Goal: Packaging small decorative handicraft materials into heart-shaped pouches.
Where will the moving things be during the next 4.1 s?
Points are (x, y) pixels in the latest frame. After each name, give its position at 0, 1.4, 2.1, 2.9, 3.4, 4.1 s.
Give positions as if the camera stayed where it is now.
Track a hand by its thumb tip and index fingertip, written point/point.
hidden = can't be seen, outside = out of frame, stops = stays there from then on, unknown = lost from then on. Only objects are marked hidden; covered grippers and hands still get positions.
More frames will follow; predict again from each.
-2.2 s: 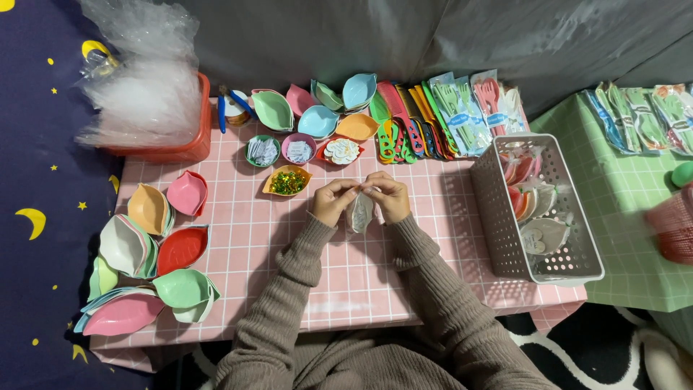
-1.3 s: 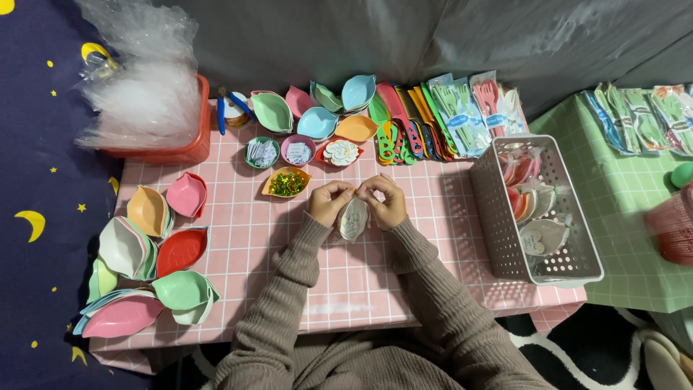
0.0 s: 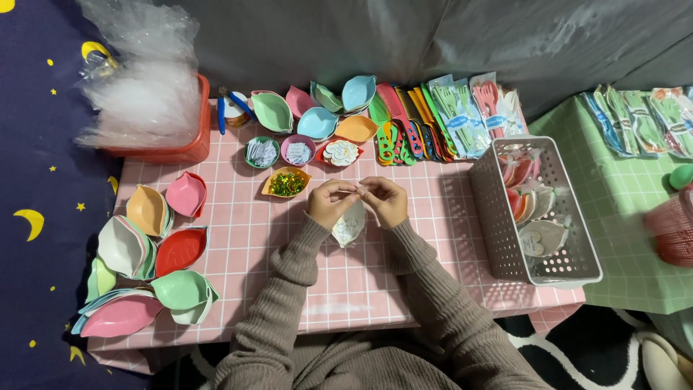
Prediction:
left hand: (358, 197)/(356, 188) (359, 201)/(361, 201) (355, 186)/(346, 179) (346, 187)/(340, 186) stops
right hand: (354, 191)/(359, 180) (357, 190)/(367, 169) (355, 195)/(362, 159) (350, 198)/(350, 178) (351, 194)/(353, 185) (352, 189)/(354, 186)

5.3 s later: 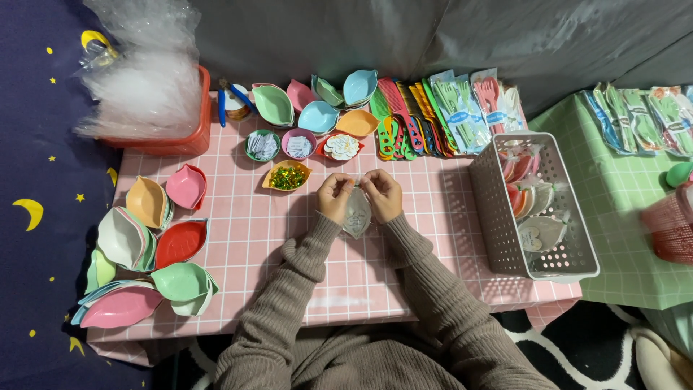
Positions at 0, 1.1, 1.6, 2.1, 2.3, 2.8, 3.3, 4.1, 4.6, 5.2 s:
gray leaf-shaped dish in clear pouch: (356, 213) (353, 220) (390, 209) (568, 234) (539, 237) stops
pink leaf-shaped dish: (186, 186) (186, 186) (186, 186) (186, 186) (186, 186) (186, 186) (186, 186) (186, 186) (184, 184) (287, 173)
left hand: (353, 178)/(352, 178) (354, 182)/(349, 180) (350, 179)/(349, 170) (352, 188)/(357, 182) (356, 188)/(359, 185) (354, 193)/(358, 188) (345, 187)/(348, 177) (241, 177)/(242, 168) (198, 212)/(198, 199) (293, 192)/(295, 196)
right hand: (362, 177)/(362, 178) (345, 191)/(347, 191) (395, 182)/(399, 179) (614, 230)/(608, 238) (559, 225)/(563, 230) (545, 236)/(554, 235) (434, 185)/(430, 179) (360, 193)/(364, 170) (361, 193)/(363, 170) (369, 172)/(367, 167)

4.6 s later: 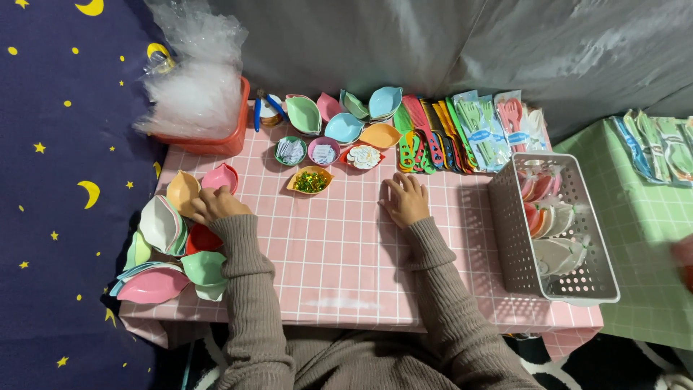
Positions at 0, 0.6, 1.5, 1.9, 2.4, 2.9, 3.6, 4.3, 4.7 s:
pink leaf-shaped dish: (220, 181) (313, 175) (389, 203) (386, 204) (386, 204) (395, 203) (386, 224) stops
clear plastic pouch: hidden hidden hidden (158, 126) (149, 131) (157, 111) (379, 204) (378, 220) (372, 227)
left hand: (230, 207)/(230, 196) (317, 194)/(319, 198) (257, 162)/(235, 161) (180, 139)/(172, 145) (155, 120)/(153, 129) (172, 119)/(158, 116) (366, 193)/(362, 161) (372, 195)/(370, 187) (375, 199)/(372, 196)
right hand: (381, 202)/(385, 181) (390, 182)/(389, 177) (401, 179)/(395, 180) (396, 181)/(392, 181) (396, 180)/(393, 180) (405, 182)/(401, 182) (404, 177)/(392, 171) (385, 193)/(388, 188) (389, 193)/(389, 198)

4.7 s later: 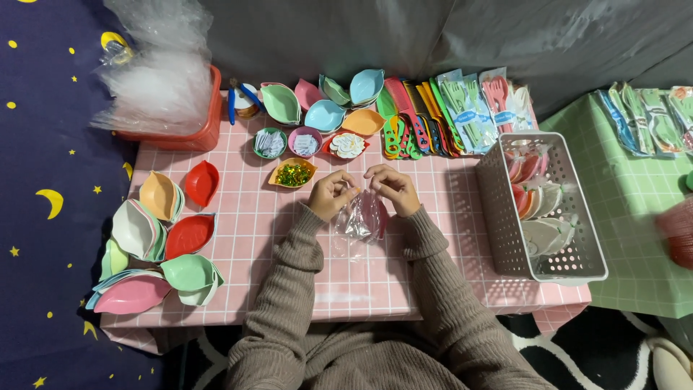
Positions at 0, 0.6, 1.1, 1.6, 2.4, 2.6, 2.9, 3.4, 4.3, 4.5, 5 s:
pink leaf-shaped dish: (371, 216) (371, 216) (371, 216) (399, 167) (374, 185) (375, 186) (370, 188) (362, 182) (363, 188) (369, 184) (377, 180)
clear plastic pouch: (356, 220) (358, 218) (352, 212) (355, 221) (360, 222) (359, 222) (356, 225) (359, 222) (360, 217) (366, 216) (371, 216)
left hand: (358, 191)/(355, 187) (353, 193)/(345, 196) (346, 184)/(336, 185) (353, 190)/(347, 191) (362, 193)/(355, 190) (363, 189)/(357, 187) (361, 187)/(355, 170) (357, 184)/(351, 162) (354, 176)/(352, 166) (324, 167)/(324, 161) (347, 148)/(344, 141)
right hand: (372, 183)/(372, 189) (365, 191)/(377, 207) (374, 179)/(375, 169) (421, 162)/(423, 155) (390, 172)/(389, 162) (392, 175)/(387, 161) (386, 177)/(381, 164) (375, 188)/(374, 157) (377, 186)/(372, 159) (384, 181)/(380, 157) (390, 174)/(386, 155)

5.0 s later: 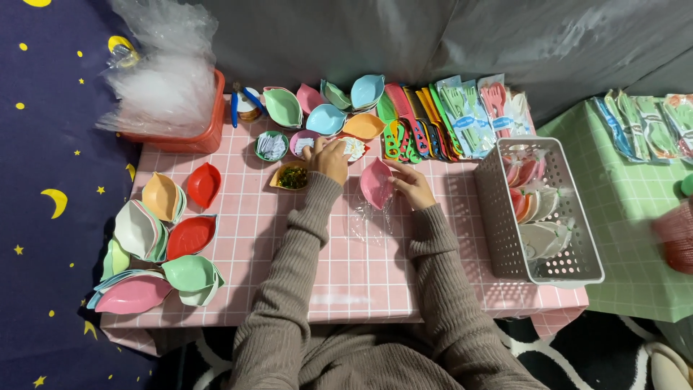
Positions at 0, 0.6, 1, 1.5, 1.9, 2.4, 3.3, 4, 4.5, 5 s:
pink leaf-shaped dish: (377, 183) (377, 182) (376, 184) (373, 190) (367, 196) (367, 199) (366, 196) (365, 192) (364, 199) (370, 206)
white heart-shaped tag: hidden hidden hidden (361, 166) (359, 168) (365, 185) (362, 192) (363, 194) (363, 201) (368, 205)
left hand: (348, 152)/(345, 145) (349, 147)/(347, 150) (339, 134)/(344, 134) (351, 168)/(353, 166) (346, 170)/(350, 167) (357, 182)/(361, 180) (354, 184)/(358, 176) (347, 174)/(351, 162) (360, 182)/(359, 169) (363, 187)/(359, 182)
right hand: (390, 178)/(386, 159) (389, 176)/(384, 158) (387, 176)/(383, 159) (383, 178)/(377, 164) (377, 184)/(369, 169) (374, 184)/(367, 168) (375, 183)/(367, 169) (376, 182)/(370, 165) (376, 179)/(373, 176) (374, 185)/(368, 177)

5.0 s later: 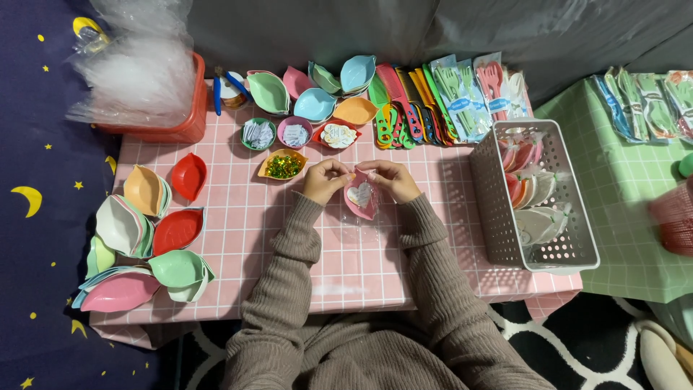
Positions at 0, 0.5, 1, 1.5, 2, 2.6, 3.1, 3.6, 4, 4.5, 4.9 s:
pink leaf-shaped dish: (361, 196) (353, 203) (351, 196) (360, 182) (363, 182) (361, 178) (360, 179) (359, 176) (360, 181) (358, 185) (359, 187)
clear plastic pouch: (358, 212) (353, 207) (352, 198) (365, 181) (367, 180) (367, 178) (364, 178) (363, 175) (365, 178) (360, 184) (360, 186)
white heart-shaped tag: (360, 195) (353, 203) (351, 197) (356, 186) (358, 188) (357, 181) (358, 182) (359, 182) (360, 183) (357, 185) (355, 186)
left hand: (354, 176)/(349, 171) (353, 172)/(346, 170) (361, 174)/(338, 148) (364, 199)/(357, 152) (363, 203)/(363, 154) (359, 199)/(362, 150) (363, 195)/(361, 150) (365, 190)/(355, 145) (349, 167)/(344, 152) (353, 169)/(346, 152) (355, 166)/(353, 157)
right hand: (364, 175)/(358, 166) (363, 175)/(366, 184) (366, 170)/(365, 178) (379, 159)/(376, 171) (379, 175)/(377, 167) (372, 169)/(372, 160) (369, 170)/(368, 165) (368, 169)/(369, 167) (390, 154)/(386, 159) (394, 152)/(392, 133) (370, 162)/(363, 159)

